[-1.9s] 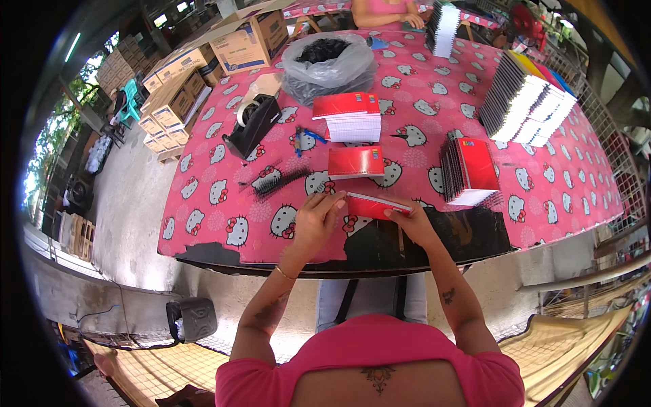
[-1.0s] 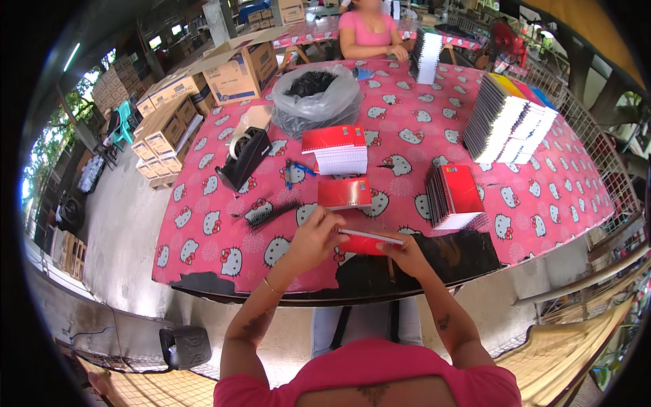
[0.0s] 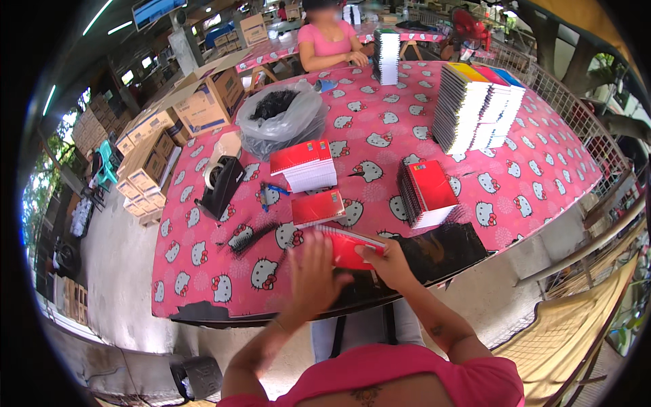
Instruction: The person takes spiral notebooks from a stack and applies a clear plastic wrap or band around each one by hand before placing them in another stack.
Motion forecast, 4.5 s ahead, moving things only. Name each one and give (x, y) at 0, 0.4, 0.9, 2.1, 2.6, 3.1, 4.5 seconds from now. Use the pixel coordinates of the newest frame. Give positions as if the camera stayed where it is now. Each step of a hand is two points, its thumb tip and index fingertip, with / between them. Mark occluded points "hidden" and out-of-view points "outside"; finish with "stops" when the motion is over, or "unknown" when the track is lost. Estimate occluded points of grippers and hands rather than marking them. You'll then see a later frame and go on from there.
red notebook: (351, 249) (349, 261) (352, 258) (357, 252) (352, 251) (398, 192) (430, 183)
red notebook: (317, 208) (317, 208) (317, 208) (317, 208) (317, 208) (317, 208) (350, 246)
black spiral coil: (328, 230) (332, 246) hidden hidden hidden hidden hidden
left hand: (345, 263)/(316, 230) (352, 257)/(319, 222) (362, 270)/(330, 232) (355, 252)/(354, 238) (355, 252)/(351, 241) (380, 203)/(387, 192) (286, 246)/(280, 238)
right hand: (351, 255)/(345, 241) (354, 255)/(348, 242) (348, 258)/(340, 247) (354, 256)/(349, 241) (369, 247)/(367, 244) (425, 213)/(443, 187) (361, 248)/(361, 231)

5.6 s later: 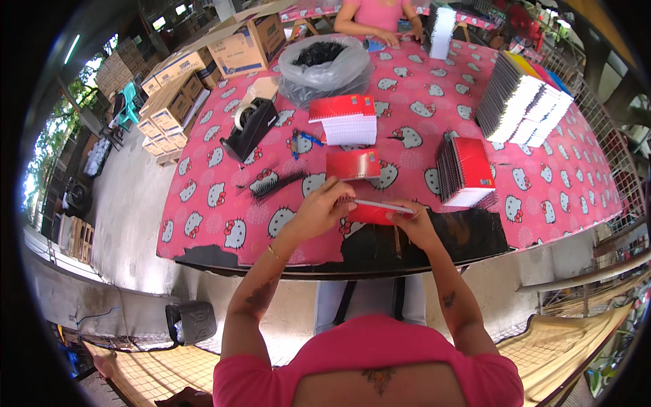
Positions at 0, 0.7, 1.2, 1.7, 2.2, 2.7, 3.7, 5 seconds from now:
red notebook: (378, 212) (376, 215) (386, 219) (386, 213) (366, 217) (362, 208) (396, 191) (474, 160)
red notebook: (353, 164) (353, 164) (353, 164) (353, 164) (353, 164) (353, 164) (353, 164) (380, 211)
black spiral coil: (336, 200) (355, 194) (358, 198) (360, 202) (362, 206) (363, 199) hidden hidden
left hand: (351, 206)/(350, 194) (372, 210)/(347, 169) (386, 217)/(366, 173) (398, 224)/(382, 179) (398, 246)/(386, 205) (397, 240)/(386, 204) (403, 197)/(402, 184) (296, 178)/(290, 167)
right hand: (388, 215)/(384, 205) (385, 213)/(382, 199) (393, 215)/(387, 198) (386, 216)/(380, 197) (382, 221)/(377, 208) (378, 213)/(373, 201) (416, 196)/(430, 175) (392, 215)/(398, 196)

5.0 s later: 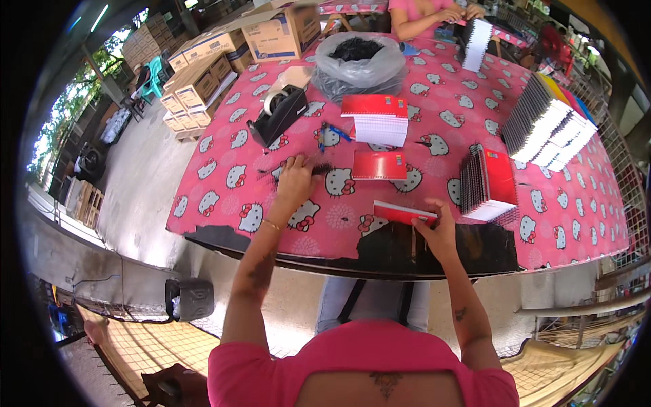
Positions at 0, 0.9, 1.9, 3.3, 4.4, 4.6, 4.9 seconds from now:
black spiral coil: (310, 170) (348, 201) (365, 198) hidden hidden hidden hidden
left hand: (325, 169)/(320, 158) (365, 204)/(365, 196) (382, 215)/(383, 198) (414, 239)/(402, 192) (411, 220)/(414, 199) (413, 216)/(414, 208) (411, 218)/(414, 211)
right hand: (415, 219)/(422, 202) (411, 219)/(408, 207) (417, 226)/(413, 213) (405, 219)/(401, 205) (402, 224)/(403, 207) (425, 222)/(423, 213) (427, 219)/(424, 215)

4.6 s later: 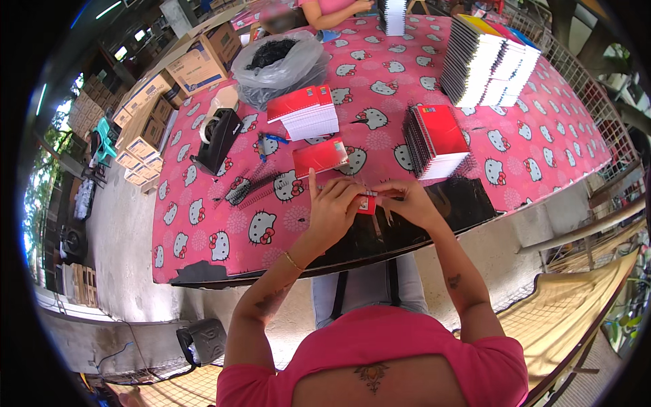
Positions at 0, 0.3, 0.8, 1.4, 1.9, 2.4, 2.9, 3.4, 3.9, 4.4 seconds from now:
red notebook: (358, 202) (360, 204) (374, 154) (443, 129) stops
red notebook: (319, 157) (319, 157) (319, 157) (319, 157) (359, 198) (357, 200) (354, 202) (357, 203) (365, 199) (373, 201)
black spiral coil: hidden hidden hidden hidden hidden (299, 199) (306, 199) (312, 195) hidden hidden
left hand: (362, 197)/(361, 189) (362, 200)/(360, 192) (364, 163)/(373, 147) (400, 142)/(410, 130) (343, 196)/(344, 187) (309, 201)/(309, 189) (317, 202)/(315, 191) (330, 202)/(327, 186) (360, 215)/(334, 180) (370, 213)/(348, 174)
right hand: (378, 199)/(374, 191) (379, 195)/(375, 192) (430, 163)/(434, 147) (477, 133)/(482, 118) (368, 201)/(368, 174) (366, 203)/(363, 193) (366, 204)/(363, 195) (369, 204)/(365, 195) (369, 198)/(367, 189) (373, 204)/(371, 192)

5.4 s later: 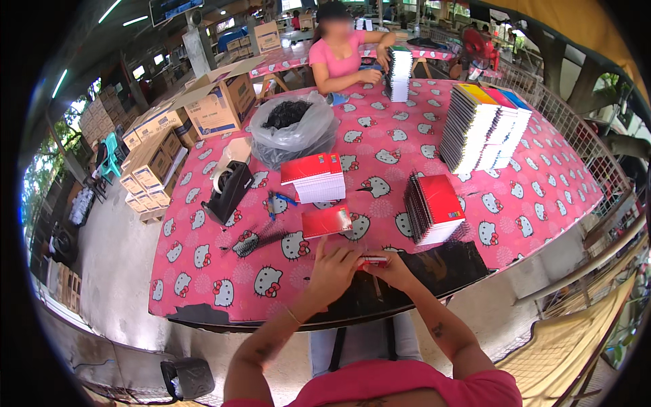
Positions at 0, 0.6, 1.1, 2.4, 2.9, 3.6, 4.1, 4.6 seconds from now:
red notebook: (366, 263) (357, 260) (365, 265) (366, 264) (368, 267) (446, 196) stops
red notebook: (327, 221) (327, 221) (327, 221) (327, 221) (327, 221) (327, 221) (330, 221) (366, 264)
black spiral coil: hidden (348, 255) (350, 261) (365, 255) (361, 257) hidden hidden hidden
left hand: (363, 273)/(356, 245) (378, 278)/(362, 244) (367, 266)/(366, 255) (366, 261)/(366, 252) (366, 265)/(366, 255) (427, 170)/(426, 156) (322, 235)/(328, 223) (269, 236)/(264, 231)
right hand: (366, 269)/(359, 257) (362, 266)/(357, 256) (376, 268)/(375, 252) (383, 258)/(378, 254) (379, 256)/(384, 253) (455, 193)/(467, 179) (378, 256)/(380, 234) (375, 261)/(376, 246)

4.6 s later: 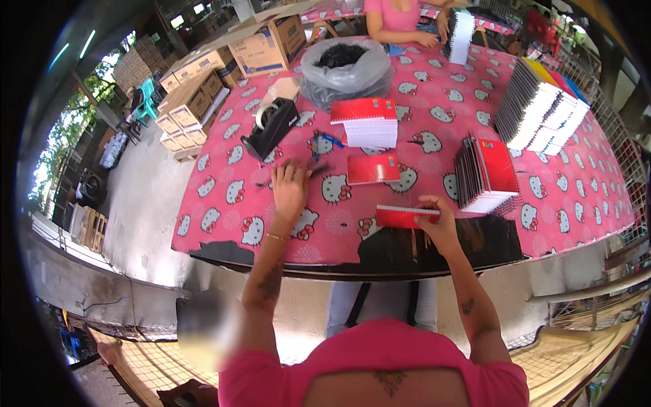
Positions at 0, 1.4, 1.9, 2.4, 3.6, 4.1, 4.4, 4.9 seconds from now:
red notebook: (406, 217) (403, 216) (406, 216) (409, 215) (395, 218) (388, 215) (406, 217) (406, 221)
black spiral coil: (297, 175) (360, 202) (376, 200) hidden (394, 208) (389, 206) stops
left hand: (309, 172)/(304, 167) (371, 209)/(371, 196) (390, 207)/(383, 176) (400, 219)/(385, 174) (411, 251)/(403, 211) (414, 254)/(409, 216) (410, 217)/(411, 202) (412, 223)/(409, 214)
right hand: (416, 215)/(420, 199) (413, 218)/(409, 207) (413, 217)/(410, 206) (411, 214)/(407, 200) (404, 222)/(400, 208) (401, 222)/(399, 210) (400, 224)/(400, 209) (421, 219)/(418, 211)

